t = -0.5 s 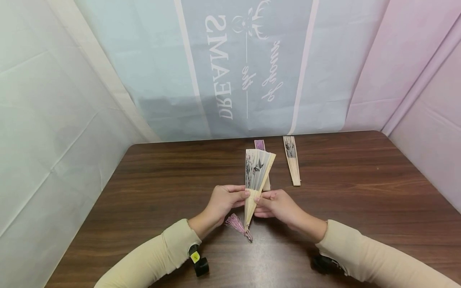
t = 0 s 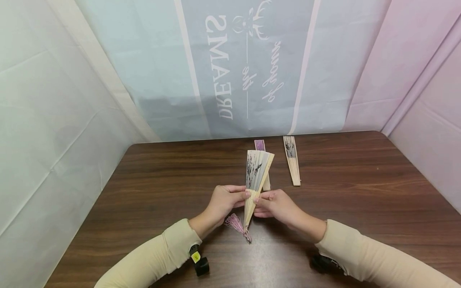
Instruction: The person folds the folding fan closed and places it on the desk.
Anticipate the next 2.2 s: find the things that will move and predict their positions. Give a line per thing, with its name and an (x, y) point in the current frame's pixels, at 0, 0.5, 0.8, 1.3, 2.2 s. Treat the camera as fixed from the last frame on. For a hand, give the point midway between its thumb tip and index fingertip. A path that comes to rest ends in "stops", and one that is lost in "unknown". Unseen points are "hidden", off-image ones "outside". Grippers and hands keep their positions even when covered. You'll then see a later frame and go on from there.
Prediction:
gray painted folding fan with pink tassel: (254, 188) (253, 189) (252, 188) (243, 183) hidden
left hand: (254, 193) (254, 193) (254, 193) (246, 185) unknown
right hand: (255, 203) (254, 204) (254, 203) (246, 198) unknown

